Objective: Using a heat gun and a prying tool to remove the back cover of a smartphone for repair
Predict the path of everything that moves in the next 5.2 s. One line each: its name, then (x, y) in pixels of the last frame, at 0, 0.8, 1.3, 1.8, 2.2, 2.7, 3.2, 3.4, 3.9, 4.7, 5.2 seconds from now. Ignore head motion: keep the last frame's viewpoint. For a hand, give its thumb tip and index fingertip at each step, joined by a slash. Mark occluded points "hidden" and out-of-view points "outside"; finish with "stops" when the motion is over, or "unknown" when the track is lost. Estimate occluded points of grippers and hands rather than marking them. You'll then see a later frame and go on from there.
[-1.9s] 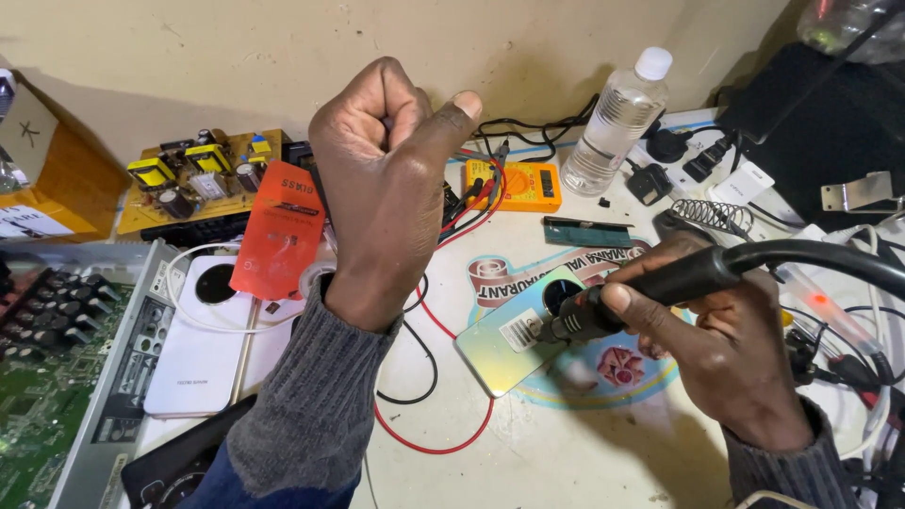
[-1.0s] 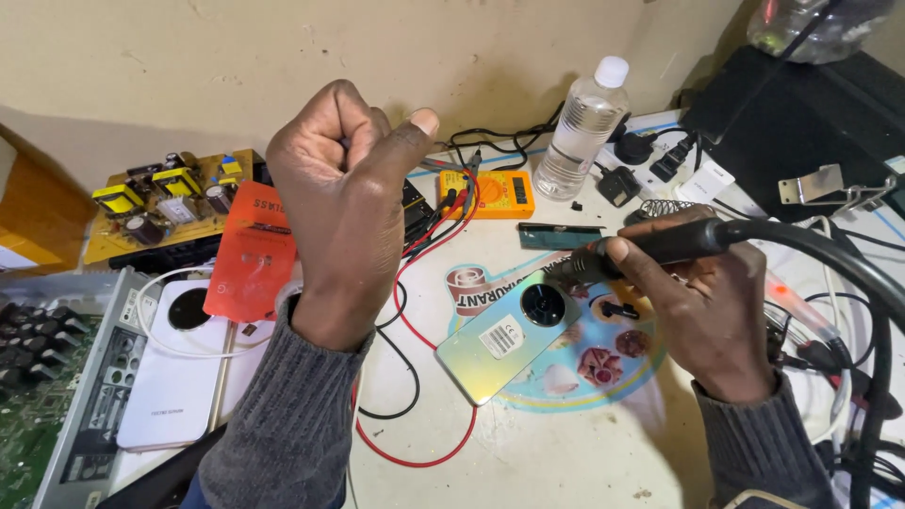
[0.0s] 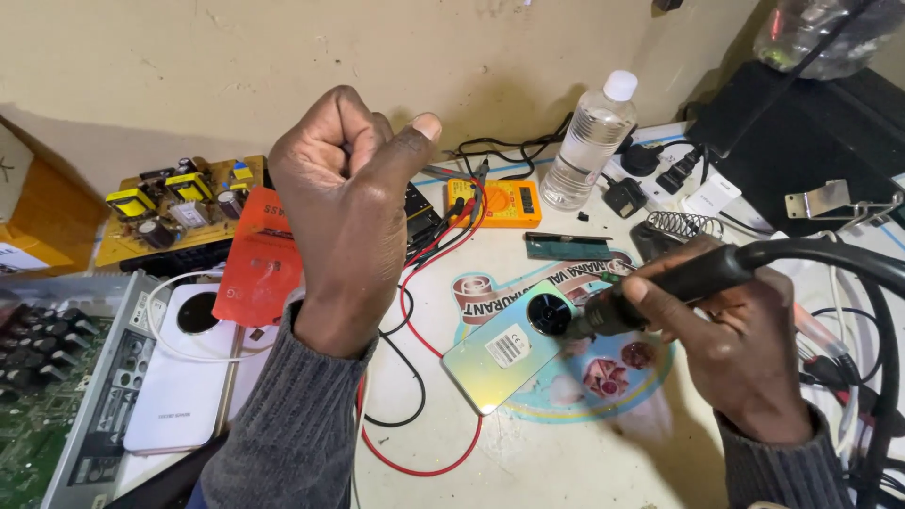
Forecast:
black hot air gun: (658, 290) (568, 318) (585, 349) outside outside (888, 210) (858, 221) (849, 220) (862, 212) stops
green smartphone with round camera: (512, 344) (512, 344) (512, 344) (512, 344) (527, 352) (534, 346) (571, 359) (601, 381) (583, 372) (580, 385) (584, 398)
thin metal prying blade: hidden hidden hidden hidden hidden hidden (711, 263) (711, 263) (711, 263) (693, 281) (665, 290)
left hand: (430, 126)/(356, 181) (435, 126)/(361, 181) (435, 128)/(360, 182) (533, 231)/(486, 240) (553, 341)/(524, 309) (546, 392)/(525, 315) (583, 311)/(606, 302) (589, 309)/(656, 336) (570, 316)/(626, 338) (569, 320)/(625, 361) (583, 326)/(633, 374)
right hand: (630, 283)/(637, 285) (542, 325)/(538, 316) (558, 361)/(551, 349) outside outside outside outside/(851, 269) outside/(834, 263) outside (653, 299)/(650, 310) (632, 302)/(633, 315)

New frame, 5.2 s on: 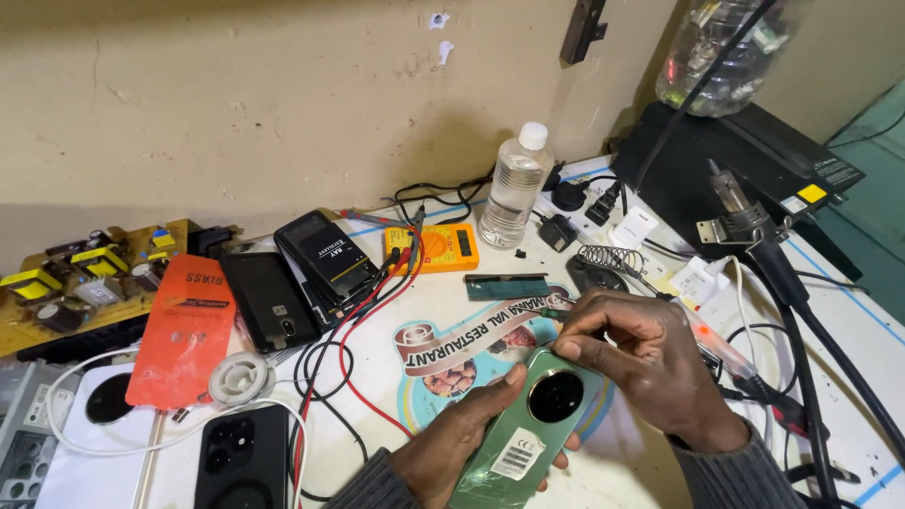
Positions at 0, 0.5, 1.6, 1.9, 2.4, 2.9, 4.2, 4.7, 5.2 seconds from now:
green smartphone with round camera: (526, 438) (518, 436) (468, 328) (422, 349) (436, 354) (448, 363) (451, 372) (455, 380) (458, 382)
thin metal prying blade: (557, 344) (550, 346) (539, 329) (527, 349) (507, 381) (505, 377) hidden hidden (493, 381)
left hand: (519, 366)/(573, 408) (519, 377)/(569, 410) (400, 276)/(426, 275) (375, 270)/(403, 280) (377, 280)/(445, 284) (398, 281)/(461, 294) (413, 282)/(449, 291) (432, 286)/(457, 304) (436, 291)/(459, 307)
right hand: (556, 341)/(560, 353) (556, 341)/(559, 348) (546, 335)/(548, 342) (497, 385)/(507, 408) (500, 380)/(508, 401) (500, 372)/(508, 390) (494, 385)/(506, 411) (496, 380)/(504, 406) (495, 372)/(505, 399)

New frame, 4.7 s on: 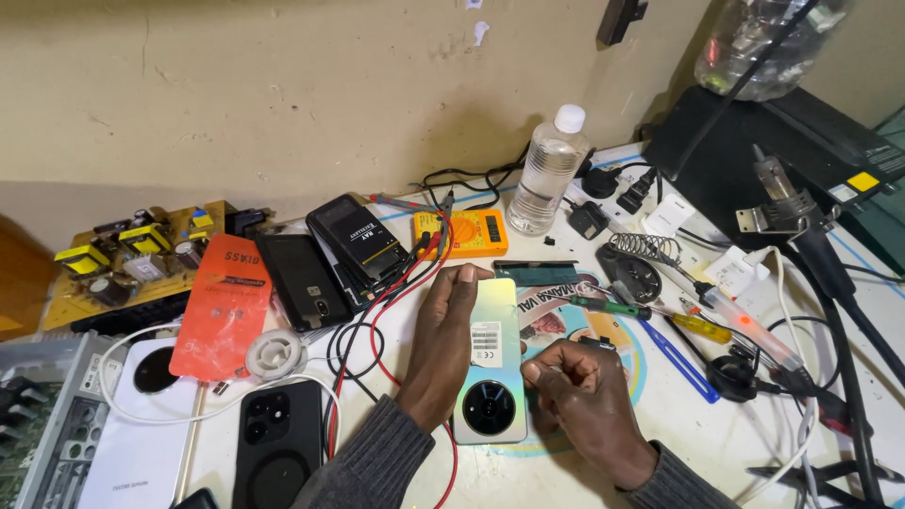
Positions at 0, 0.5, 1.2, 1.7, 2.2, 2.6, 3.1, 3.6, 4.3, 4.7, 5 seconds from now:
green smartphone with round camera: (489, 361) (492, 362) (488, 360) (492, 365) (497, 367) (496, 370) (495, 369) (496, 378) (495, 377) (502, 358) (504, 369)
left hand: (466, 267)/(490, 286) (470, 272)/(492, 289) (461, 271)/(484, 285) (475, 277)/(496, 289) (484, 281)/(500, 291) (486, 284)/(502, 294) (475, 285)/(494, 293) (468, 293)/(477, 296) (467, 292)/(477, 283) (450, 267)/(524, 266) (456, 272)/(547, 323)
right hand: (527, 364)/(534, 389) (526, 355)/(535, 382) (531, 350)/(530, 383) (531, 356)/(528, 386) (532, 352)/(531, 382) (535, 350)/(533, 380) (530, 353)/(533, 383) (527, 378)/(552, 415) (529, 414)/(550, 444) (540, 399)/(550, 428) (540, 408)/(554, 444)

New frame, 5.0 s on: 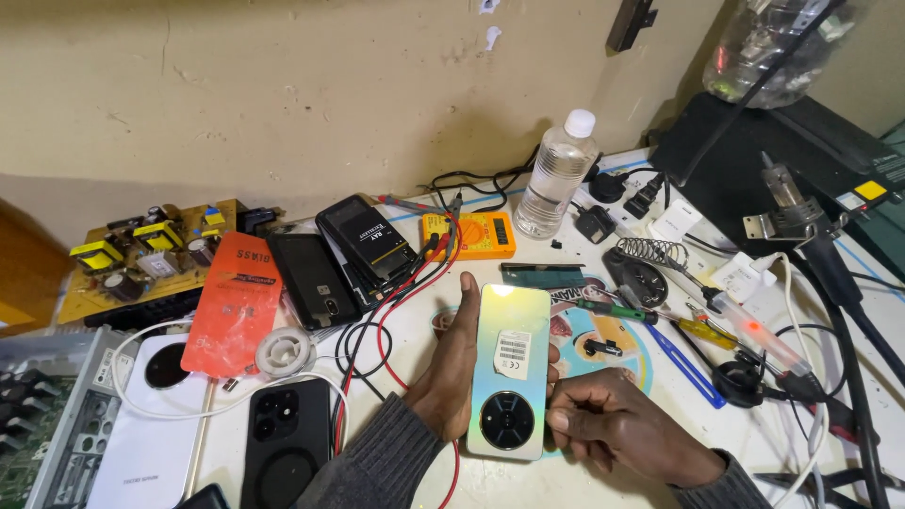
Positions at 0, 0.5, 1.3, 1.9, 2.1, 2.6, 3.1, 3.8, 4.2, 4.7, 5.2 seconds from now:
green smartphone with round camera: (509, 370) (514, 379) (502, 365) (485, 342) (494, 330) (483, 338) (482, 339) (546, 317) (527, 370) stops
thin metal prying blade: hidden (552, 427) (550, 417) (548, 409) (568, 378) hidden hidden (626, 348) (604, 357) (600, 357) (596, 357)
left hand: (463, 273)/(553, 325) (477, 279)/(563, 328) (455, 271)/(533, 306) (412, 282)/(481, 267) (415, 282)/(485, 267) (399, 295)/(457, 272) (398, 298)/(453, 273) (469, 311)/(506, 284) (530, 380)/(518, 334) (547, 423)/(539, 311) (551, 418)/(537, 307)
right hand: (544, 410)/(558, 446) (554, 430)/(572, 457) (537, 427)/(555, 453) (547, 402)/(544, 426) (569, 376)/(567, 397) (556, 383)/(558, 406) (545, 392)/(545, 416) (624, 348)/(632, 367) (604, 369)/(607, 373) (605, 352)/(603, 358) (605, 353)/(611, 358)

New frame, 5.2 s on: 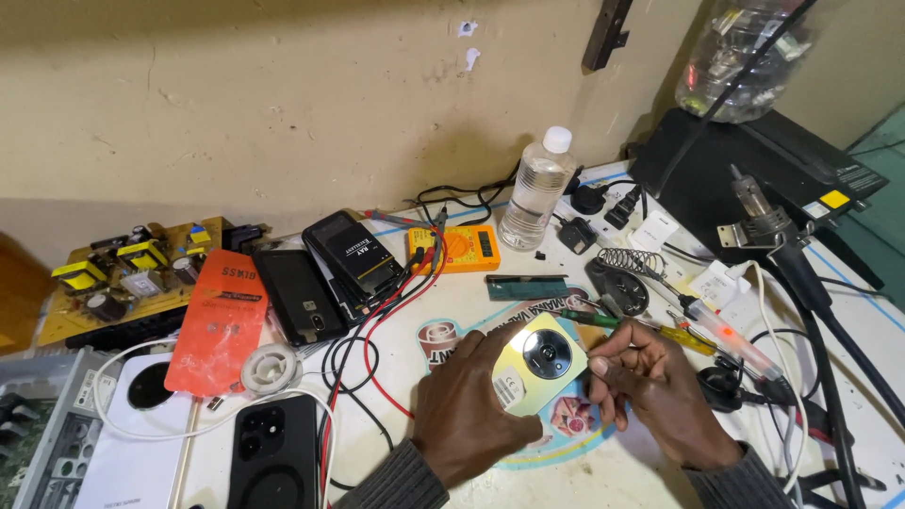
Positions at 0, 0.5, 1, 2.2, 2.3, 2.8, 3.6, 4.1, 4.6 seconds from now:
green smartphone with round camera: (519, 379) (516, 374) (516, 372) (482, 373) (480, 374) (486, 369) (495, 370) (502, 384) (504, 385)
thin metal prying blade: (582, 366) (577, 366) (558, 379) (514, 371) (514, 371) (521, 371) (533, 367) hidden hidden
left hand: (538, 428)/(523, 318) (532, 417)/(521, 305) (537, 407)/(509, 309) (499, 316)/(480, 291) (485, 310)/(478, 289) (477, 312)/(476, 292) (505, 375)/(477, 296) (530, 386)/(491, 304) (524, 387)/(506, 304)
right hand: (591, 362)/(597, 367) (581, 368)/(586, 373) (555, 381)/(559, 389) (523, 384)/(521, 387) (524, 383)/(521, 386) (529, 375)/(526, 382) (540, 366)/(540, 374) (543, 359)/(541, 368) (544, 364)/(543, 364)

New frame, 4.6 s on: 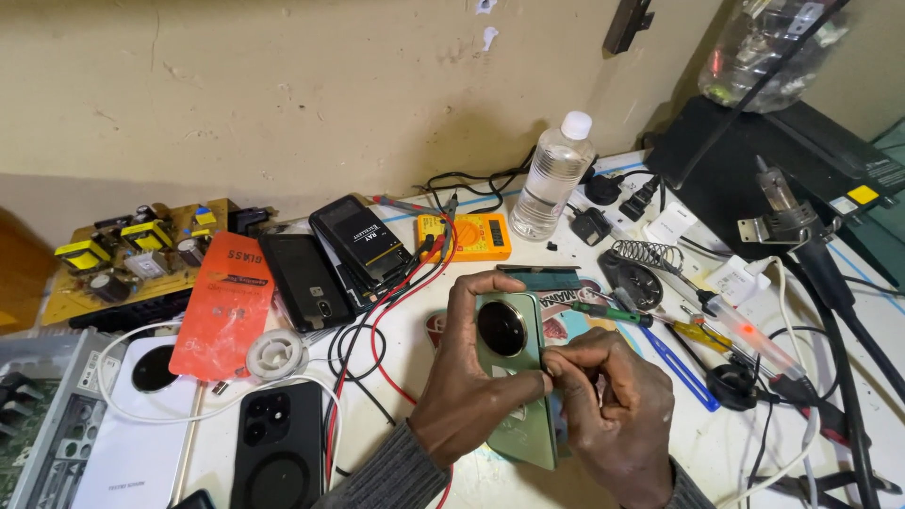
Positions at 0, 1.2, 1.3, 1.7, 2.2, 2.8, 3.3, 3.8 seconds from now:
green smartphone with round camera: (515, 379) (516, 376) (517, 372) (542, 378) (538, 405) (530, 414) (531, 425) (537, 427)
thin metal prying blade: hidden (562, 340) (565, 335) (580, 330) (591, 350) (584, 351) (586, 367) (593, 363)
left hand: (536, 382)/(519, 296) (546, 379)/(517, 282) (549, 378)/(513, 281) (509, 308)/(543, 311) (514, 312)/(570, 305) (485, 307)/(592, 336) (496, 307)/(596, 378) (513, 314)/(609, 360)
right hand: (556, 358)/(555, 359) (570, 341)/(570, 355) (575, 337)/(575, 352) (587, 333)/(594, 345) (605, 343)/(607, 354) (596, 348)/(596, 353) (599, 365)/(604, 367) (599, 362)/(614, 375)

